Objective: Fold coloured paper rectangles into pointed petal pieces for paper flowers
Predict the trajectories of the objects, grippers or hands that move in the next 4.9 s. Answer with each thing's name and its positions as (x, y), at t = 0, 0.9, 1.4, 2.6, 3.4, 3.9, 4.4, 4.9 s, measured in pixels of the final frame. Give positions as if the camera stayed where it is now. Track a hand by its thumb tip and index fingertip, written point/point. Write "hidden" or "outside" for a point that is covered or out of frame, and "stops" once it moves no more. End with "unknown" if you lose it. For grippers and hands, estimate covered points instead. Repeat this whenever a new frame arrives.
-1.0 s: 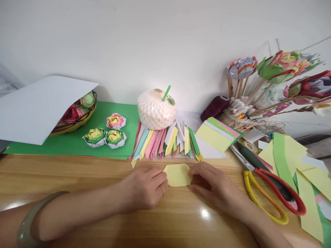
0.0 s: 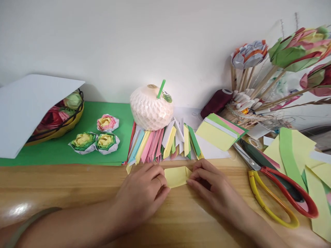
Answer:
yellow paper petal piece: (175, 176) (177, 175) (176, 174) (179, 174) (176, 177) (174, 178) (166, 200) (174, 184)
left hand: (166, 183)/(164, 190) (162, 176)/(163, 181) (164, 173)/(163, 177) (179, 182)/(167, 182) (161, 192)/(169, 184) (155, 188)/(160, 184) (170, 190)/(175, 182) (161, 181)/(167, 182)
right hand: (191, 179)/(193, 188) (193, 176)/(193, 184) (192, 175)/(192, 182) (194, 181)/(187, 181) (197, 195)/(184, 184) (204, 196)/(190, 193) (192, 212)/(175, 213) (193, 188)/(185, 183)

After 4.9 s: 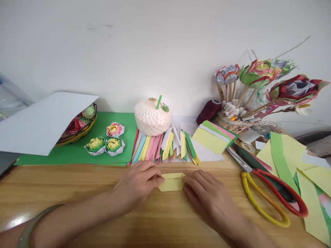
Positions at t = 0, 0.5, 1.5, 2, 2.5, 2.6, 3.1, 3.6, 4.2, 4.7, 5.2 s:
yellow paper petal piece: (171, 182) (170, 182) (169, 179) (168, 178) (169, 176) (169, 176) (169, 175) (168, 175) (171, 175) (168, 173) (168, 173)
left hand: (160, 177)/(165, 180) (162, 186)/(162, 183) (158, 182)/(163, 177) (159, 179)/(162, 179) (160, 177)/(159, 180) (159, 175)/(159, 179) (159, 173)/(159, 178) (156, 172)/(155, 177) (160, 186)/(168, 178) (157, 188)/(167, 177) (156, 187)/(166, 178)
right hand: (188, 185)/(181, 182) (186, 187)/(178, 180) (183, 184)/(176, 178) (182, 185)/(176, 181) (182, 181)/(181, 186) (182, 180)/(181, 186) (182, 176)/(182, 184) (184, 175)/(183, 183) (183, 176)/(183, 182) (176, 202)/(168, 176) (177, 203)/(169, 176)

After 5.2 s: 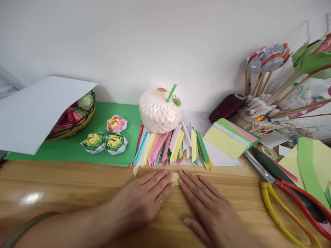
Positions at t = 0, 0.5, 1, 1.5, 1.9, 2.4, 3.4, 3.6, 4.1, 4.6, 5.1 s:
yellow paper petal piece: (175, 178) (177, 179) (179, 178) (181, 182) (181, 184) (181, 185) (176, 190) (173, 193) (171, 196) (180, 196) (178, 192)
left hand: (162, 196)/(174, 184) (163, 195)/(174, 182) (162, 195)/(175, 184) (171, 202)/(181, 196) (169, 203)/(181, 196) (169, 204)/(180, 197) (171, 221)/(179, 196) (164, 226)/(170, 201) (166, 219)/(166, 209) (174, 203)/(168, 200) (168, 186)/(165, 192)
right hand: (185, 213)/(177, 182) (186, 212)/(183, 182) (186, 215)/(189, 184) (192, 193)/(186, 189) (191, 181)/(189, 187) (192, 179)/(190, 188) (185, 216)/(176, 185) (183, 222)/(176, 185) (182, 216)/(177, 186) (190, 206)/(184, 201) (188, 188)/(192, 194)

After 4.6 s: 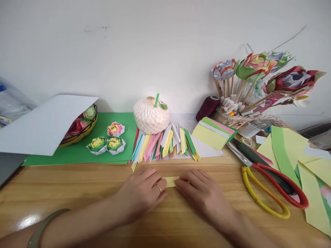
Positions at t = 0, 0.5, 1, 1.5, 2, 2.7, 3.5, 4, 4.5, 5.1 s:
yellow paper petal piece: (171, 182) (169, 180) (172, 180) (169, 180) (162, 179) (164, 175) (166, 170) (183, 145) (180, 138) (180, 138)
left hand: (166, 186)/(162, 187) (162, 177)/(160, 182) (159, 177)/(162, 178) (159, 174)/(159, 177) (165, 176)/(169, 179) (162, 183)/(162, 192) (158, 167)/(159, 173) (150, 158)/(159, 160) (155, 169)/(162, 175) (155, 171)/(163, 178)
right hand: (179, 188)/(176, 187) (179, 176)/(182, 181) (186, 174)/(185, 179) (179, 180)/(177, 177) (171, 175)/(172, 179) (174, 184)/(173, 193) (183, 164)/(181, 174) (201, 146)/(194, 146) (205, 146)/(197, 145) (213, 141)/(216, 132)

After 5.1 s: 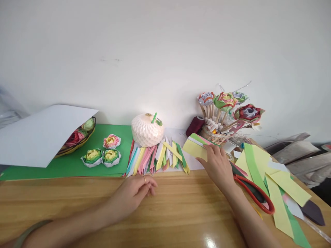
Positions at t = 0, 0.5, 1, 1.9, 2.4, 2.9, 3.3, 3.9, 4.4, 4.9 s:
white paper rectangle: hidden hidden hidden (205, 144) (218, 144) (211, 154) (166, 191) (164, 187) (165, 193) (164, 192)
thin bunch of white paper rectangles: hidden hidden hidden (201, 142) (210, 135) (199, 153) stops
left hand: (150, 183)/(156, 190) (150, 183)/(157, 189) (150, 184)/(157, 191) (150, 185)/(156, 193) (150, 185)/(156, 193) (149, 185)/(156, 193) (157, 197)/(162, 188) (154, 190)/(155, 197) (148, 191)/(151, 193) (149, 188)/(150, 191)
right hand: (200, 155)/(202, 147) (213, 149)/(209, 150) (215, 153)/(211, 150) (222, 149)/(218, 148) (239, 144)/(235, 140) (229, 146)/(225, 145) (188, 190)/(181, 193) (179, 189)/(178, 196) (180, 189)/(176, 183) (179, 189)/(176, 175)

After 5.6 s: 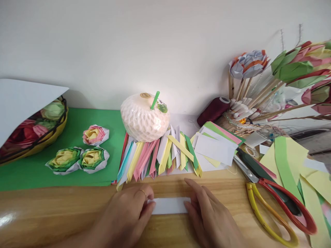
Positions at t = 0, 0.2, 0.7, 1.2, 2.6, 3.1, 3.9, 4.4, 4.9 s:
white paper rectangle: (169, 205) (169, 205) (171, 207) (174, 206) (166, 204) (166, 210) (166, 204) (169, 203) (159, 219)
left hand: (149, 197)/(150, 205) (148, 198)/(150, 206) (157, 201)/(160, 201) (165, 220)/(172, 210) (135, 228)/(145, 212) (139, 232)/(145, 215) (126, 226)/(144, 219) (134, 214)/(150, 203) (155, 229)/(168, 197)
right hand: (191, 200)/(184, 181) (191, 200)/(184, 182) (192, 202)/(183, 184) (190, 213)/(179, 202) (214, 234)/(190, 213) (170, 246)/(149, 223) (210, 223)/(195, 204) (189, 206)/(184, 205) outside

